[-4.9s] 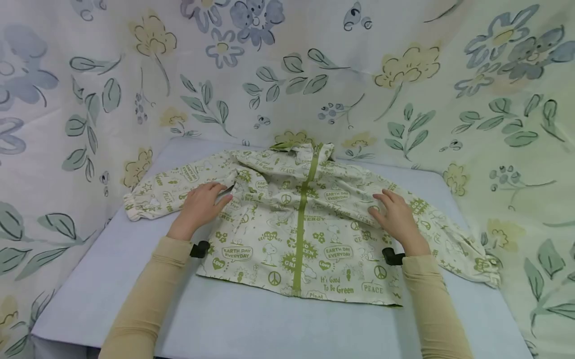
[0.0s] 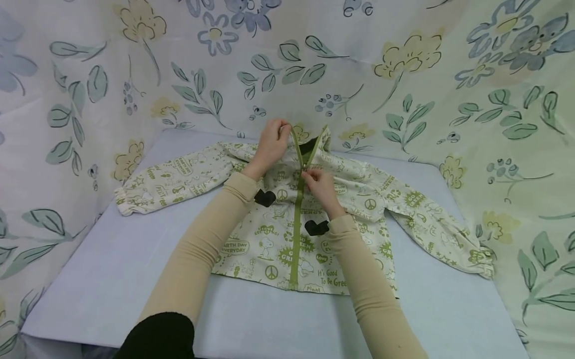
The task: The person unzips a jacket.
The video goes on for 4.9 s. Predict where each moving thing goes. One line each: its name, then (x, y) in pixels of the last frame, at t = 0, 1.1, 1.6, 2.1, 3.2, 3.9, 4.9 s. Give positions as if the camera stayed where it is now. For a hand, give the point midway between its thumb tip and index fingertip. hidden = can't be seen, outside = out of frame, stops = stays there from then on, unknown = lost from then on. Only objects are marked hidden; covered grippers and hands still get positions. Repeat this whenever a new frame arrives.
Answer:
left hand: (290, 126) (276, 111) (302, 140) (301, 167) (295, 158) (293, 151) (287, 144)
right hand: (301, 174) (305, 178) (307, 177) (306, 177) (303, 182) (302, 187) (301, 193)

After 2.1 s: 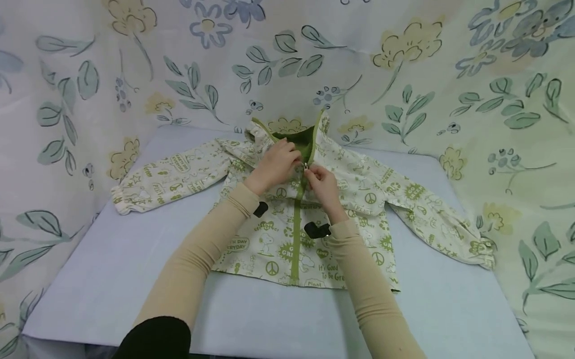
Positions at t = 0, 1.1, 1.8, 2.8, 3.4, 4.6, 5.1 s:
left hand: (299, 162) (293, 153) (290, 146) (285, 139) (279, 136) (283, 141) (299, 185)
right hand: (305, 172) (302, 177) (300, 182) (300, 189) (299, 196) (299, 205) (300, 203)

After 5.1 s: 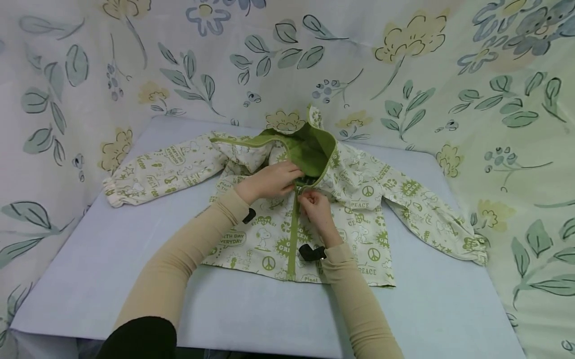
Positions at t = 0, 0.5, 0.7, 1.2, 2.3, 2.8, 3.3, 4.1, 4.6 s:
left hand: (298, 181) (296, 181) (296, 179) (295, 177) (291, 170) (289, 166) (288, 162) (283, 157) (301, 183)
right hand: (299, 199) (298, 200) (298, 204) (297, 209) (296, 210) (295, 214) (295, 217) (293, 227) (299, 224)

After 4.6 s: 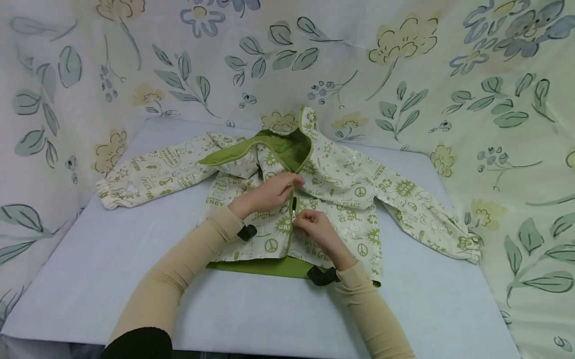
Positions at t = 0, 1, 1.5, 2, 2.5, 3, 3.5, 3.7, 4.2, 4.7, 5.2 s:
left hand: (296, 183) (287, 203) (289, 201) (287, 194) (285, 187) (284, 182) (281, 176) (280, 174) (279, 172) (275, 167) (276, 172)
right hand: (294, 225) (296, 220) (294, 223) (293, 225) (292, 227) (294, 230) (294, 231) (295, 231) (295, 229) (297, 238) (299, 244)

